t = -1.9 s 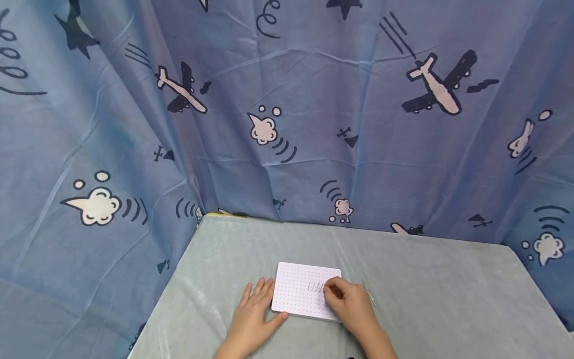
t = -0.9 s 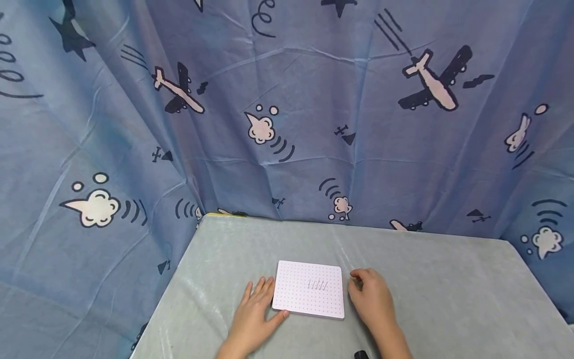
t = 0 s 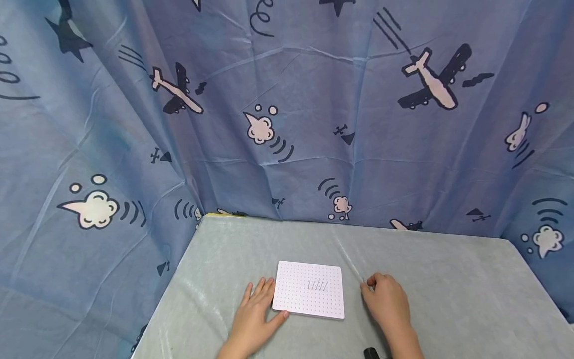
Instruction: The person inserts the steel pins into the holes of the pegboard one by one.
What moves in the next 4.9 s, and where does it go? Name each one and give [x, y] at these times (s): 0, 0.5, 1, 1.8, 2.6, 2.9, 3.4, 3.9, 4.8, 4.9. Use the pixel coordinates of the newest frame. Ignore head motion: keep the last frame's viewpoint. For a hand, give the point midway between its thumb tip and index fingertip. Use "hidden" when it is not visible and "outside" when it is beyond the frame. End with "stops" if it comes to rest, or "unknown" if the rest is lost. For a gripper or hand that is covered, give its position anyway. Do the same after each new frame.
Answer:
right hand: [375, 285] [379, 290] [380, 288] [374, 271] [345, 280] [343, 280] stops

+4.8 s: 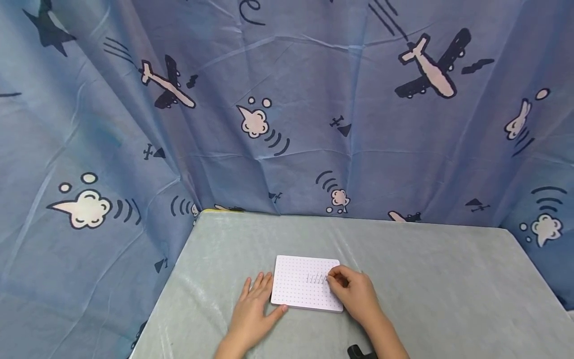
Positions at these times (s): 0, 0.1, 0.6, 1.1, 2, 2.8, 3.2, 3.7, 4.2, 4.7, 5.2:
steel pin: hidden hidden hidden hidden hidden hidden hidden [343, 276] [330, 279] stops
right hand: [338, 278] [338, 278] [354, 270] [371, 271] [377, 282] [378, 276] [372, 268] [356, 273] [343, 280] [340, 282] [339, 283]

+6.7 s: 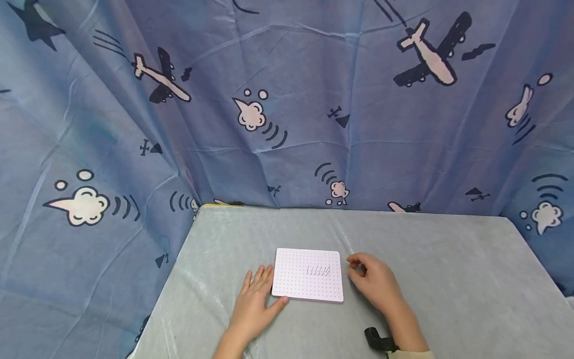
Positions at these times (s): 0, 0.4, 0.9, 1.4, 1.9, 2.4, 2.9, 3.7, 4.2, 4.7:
right hand: [358, 265] [368, 266] [373, 268] [375, 271] [377, 272] [378, 269] [378, 262] [352, 266] [344, 266] [342, 268]

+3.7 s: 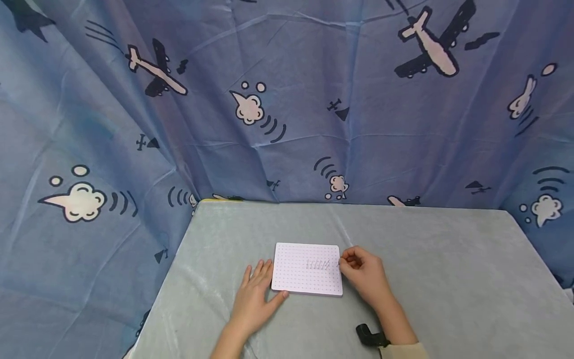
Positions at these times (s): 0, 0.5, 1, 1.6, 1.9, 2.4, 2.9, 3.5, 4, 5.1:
right hand: [352, 260] [344, 261] [342, 263] [341, 264] [341, 265] [345, 262] [360, 256] [369, 263] [372, 265] [381, 268]

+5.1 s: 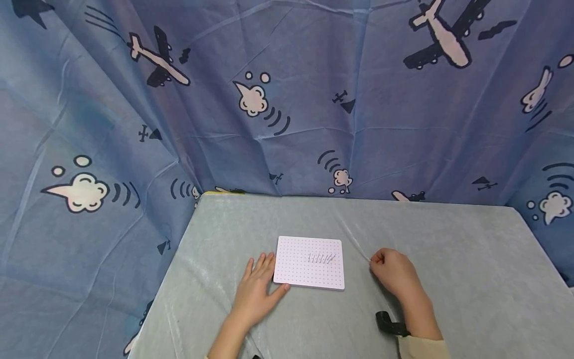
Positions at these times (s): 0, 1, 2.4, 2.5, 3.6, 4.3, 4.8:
right hand: [384, 264] [386, 263] [352, 255] [352, 255] [347, 262] stops

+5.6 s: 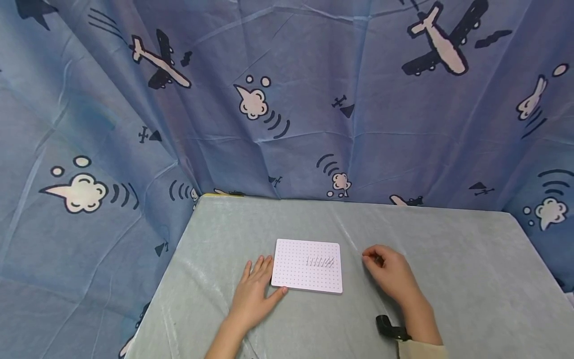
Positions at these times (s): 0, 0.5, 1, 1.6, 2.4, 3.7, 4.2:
right hand: [372, 256] [377, 264] [377, 266] [380, 270] [378, 269] [372, 261] [362, 254]

